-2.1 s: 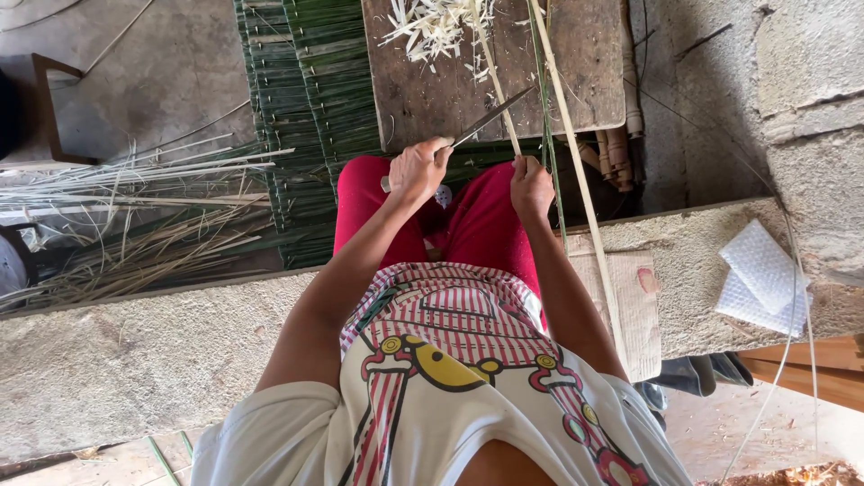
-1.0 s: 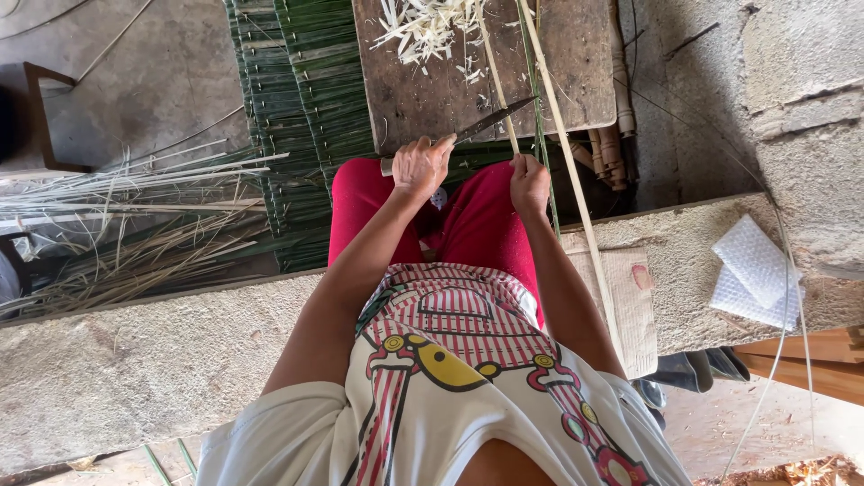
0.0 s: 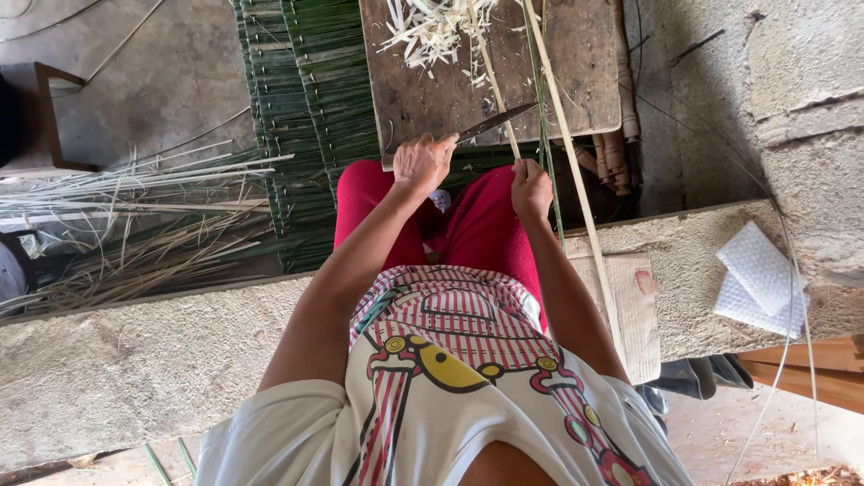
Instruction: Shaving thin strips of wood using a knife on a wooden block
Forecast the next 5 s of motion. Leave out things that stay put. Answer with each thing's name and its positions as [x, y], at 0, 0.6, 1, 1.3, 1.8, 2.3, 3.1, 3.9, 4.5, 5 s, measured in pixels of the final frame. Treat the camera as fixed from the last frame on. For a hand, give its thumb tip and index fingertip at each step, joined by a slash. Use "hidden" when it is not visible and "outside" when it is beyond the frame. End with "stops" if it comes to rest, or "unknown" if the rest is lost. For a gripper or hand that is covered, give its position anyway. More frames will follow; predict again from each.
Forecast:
long knife with pale handle: [466, 134] [463, 142] [444, 106] [455, 135] [448, 137] [462, 159] [463, 156] [463, 142] [467, 155] [476, 145]
thin pale wood strip: [494, 81] [493, 85] [493, 80] [489, 82] [488, 83] [490, 90] [492, 92] [494, 94] [497, 97] [509, 96]
left hand: [450, 148]/[455, 139] [450, 154]/[455, 146] [436, 125]/[441, 114] [444, 149]/[447, 140] [439, 151]/[443, 140] [449, 165]/[451, 162] [451, 170]/[452, 157] [452, 151]/[455, 150] [454, 169]/[456, 160] [466, 157]/[468, 147]

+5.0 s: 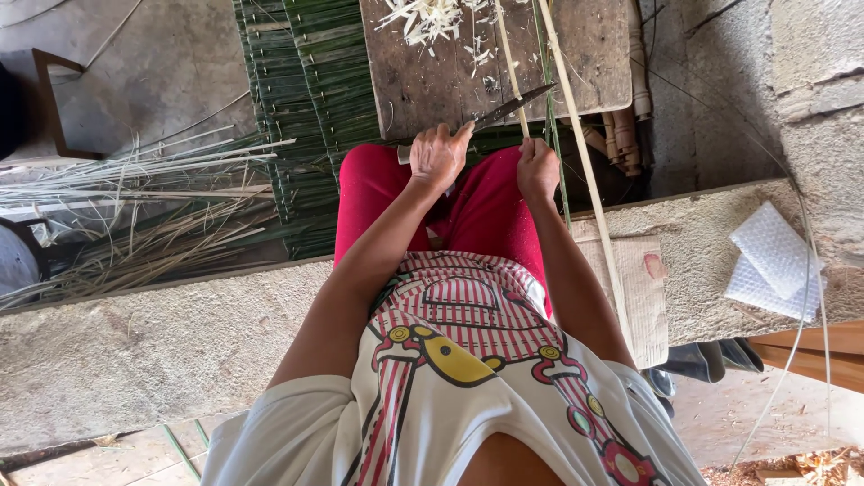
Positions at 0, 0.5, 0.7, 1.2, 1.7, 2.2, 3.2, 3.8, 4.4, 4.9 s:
long knife with pale handle: [478, 123] [469, 88] [475, 116] [429, 62] [461, 46] [392, 13] [469, 106] [426, 87] [442, 96] [447, 115]
thin pale wood strip: [512, 70] [506, 67] [507, 66] [534, 50] [535, 41] [547, 48] [514, 50] [527, 50] [511, 40] [497, 48]
left hand: [467, 136]/[470, 125] [461, 99]/[463, 86] [464, 128]/[467, 114] [420, 73]/[423, 62] [451, 47]/[461, 41] [401, 2]/[407, 11] [453, 114]/[458, 99] [421, 108]/[421, 99] [437, 116]/[436, 111] [430, 132]/[434, 125]
right hand: [529, 137]/[520, 149] [528, 138]/[518, 146] [529, 133]/[519, 139] [550, 108]/[534, 114] [555, 97]/[550, 105] [572, 122]/[559, 135] [540, 120]/[530, 129] [549, 114]/[534, 125] [534, 112]/[520, 122] [514, 113]/[503, 131]

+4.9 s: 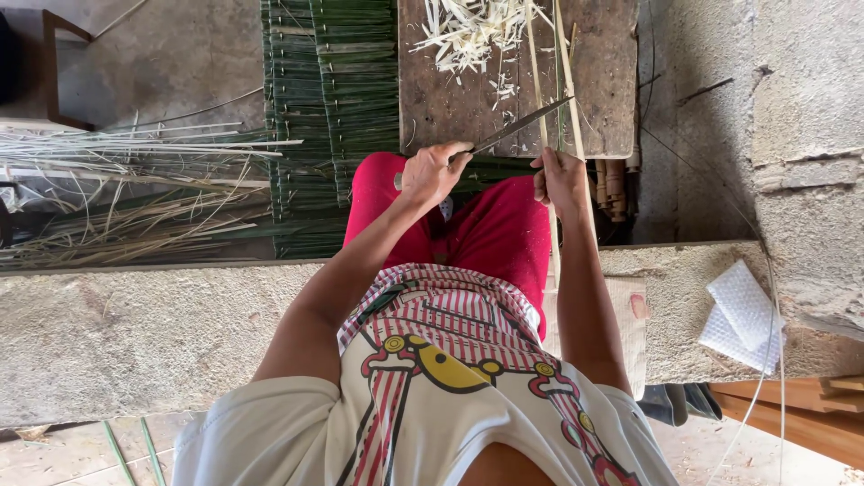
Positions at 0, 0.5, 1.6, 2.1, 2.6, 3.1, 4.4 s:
long knife with pale handle: [486, 142] [475, 137] [474, 153] [473, 145] [488, 138] [484, 88] [486, 119]
thin pale wood strip: [537, 89] [527, 85] [520, 87] [510, 83] [523, 87] [517, 92] [507, 91]
left hand: [468, 155]/[471, 149] [460, 150]/[463, 146] [459, 162]/[463, 158] [461, 157]/[466, 153] [473, 150]/[481, 139] [474, 93]/[482, 86] [473, 131]/[481, 127]
right hand: [545, 150]/[531, 164] [535, 156]/[529, 154] [526, 152]/[529, 170] [518, 150]/[528, 166] [524, 153]/[530, 169] [523, 153]/[526, 170] [515, 152]/[523, 166]

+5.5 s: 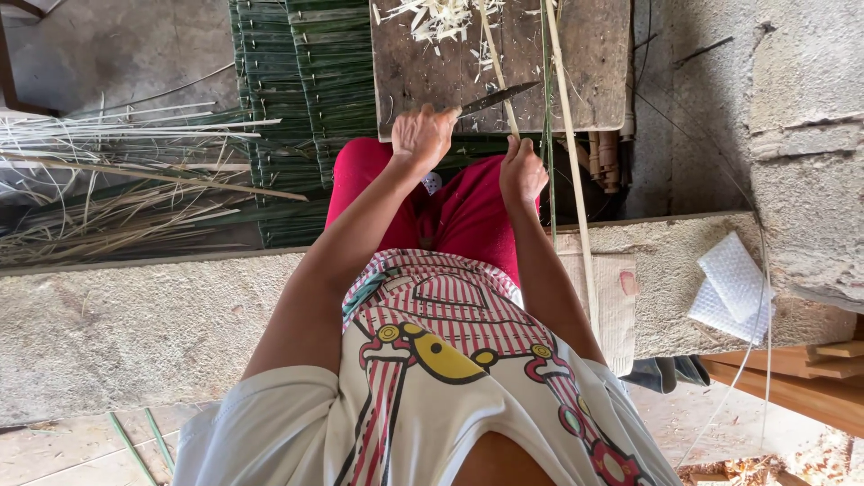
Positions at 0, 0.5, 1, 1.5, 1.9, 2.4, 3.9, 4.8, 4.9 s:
long knife with pale handle: [462, 111] [450, 60] [458, 101] [438, 60] [459, 115] [408, 76] [445, 136] [440, 123] [445, 126]
thin pale wood strip: [498, 70] [494, 67] [491, 62] [489, 51] [489, 46] [506, 19] [480, 0] stops
left hand: [450, 122]/[452, 120] [439, 65]/[439, 84] [445, 113]/[444, 123] [431, 69]/[430, 86] [446, 129]/[443, 133] [408, 89]/[407, 81] [437, 151]/[437, 144] [430, 138]/[433, 128] [435, 142]/[437, 134]

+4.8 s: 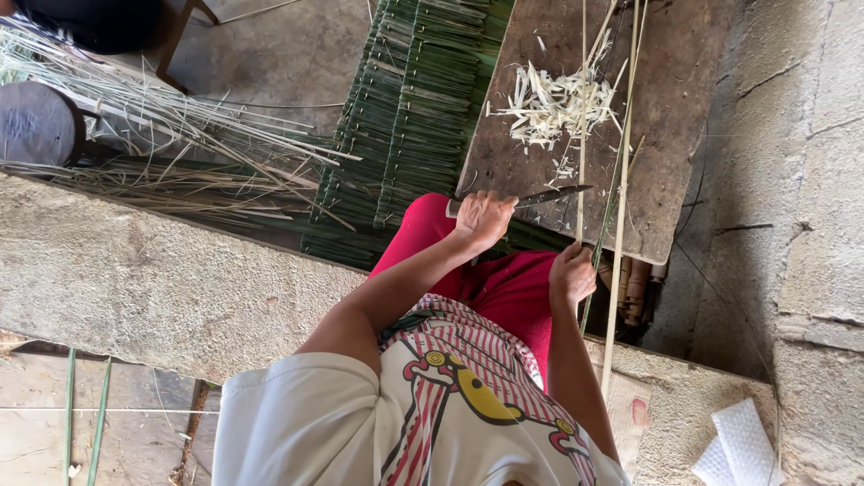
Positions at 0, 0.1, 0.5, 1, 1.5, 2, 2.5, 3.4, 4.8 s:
long knife with pale handle: [520, 201] [524, 205] [520, 207] [528, 214] [521, 195] [524, 212] [528, 207] [529, 210] [538, 212]
left hand: [508, 210]/[511, 204] [512, 215]/[514, 209] [510, 214]/[511, 210] [517, 221]/[519, 218] [511, 205]/[511, 202] [512, 220]/[510, 220] [518, 214]/[520, 212] [518, 220]/[520, 219] [527, 222]/[531, 220]

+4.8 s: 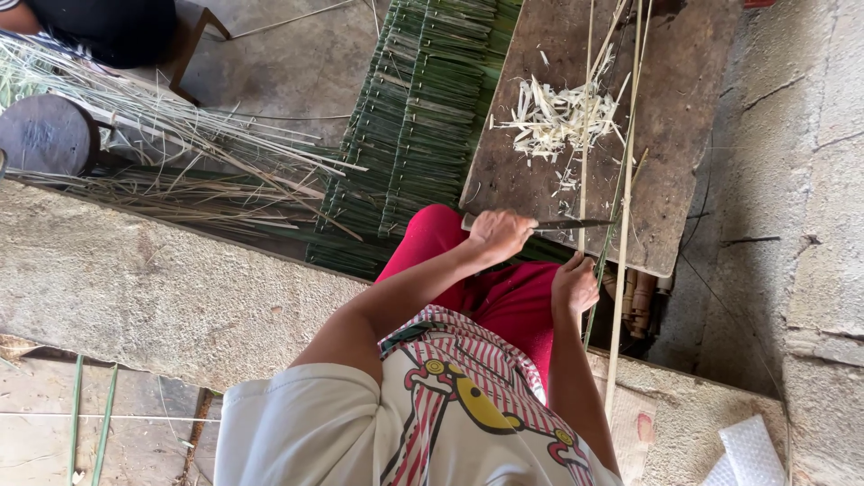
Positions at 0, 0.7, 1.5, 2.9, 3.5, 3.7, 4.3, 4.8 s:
long knife with pale handle: [539, 224] [527, 208] [542, 236] [535, 233] [524, 233] stops
thin pale wood strip: [586, 132] [583, 133] [588, 137] [562, 143] [564, 144] [565, 142] [568, 147] [566, 140]
left hand: [528, 234]/[532, 232] [516, 218]/[518, 216] [530, 239]/[532, 236] [525, 241]/[527, 239] stops
right hand: [579, 252]/[579, 266] [576, 252]/[577, 266] [583, 252]/[573, 260] [567, 279]/[554, 280] [562, 276]/[559, 283] [566, 276]/[559, 283] [567, 271]/[561, 282] [567, 268]/[564, 279]

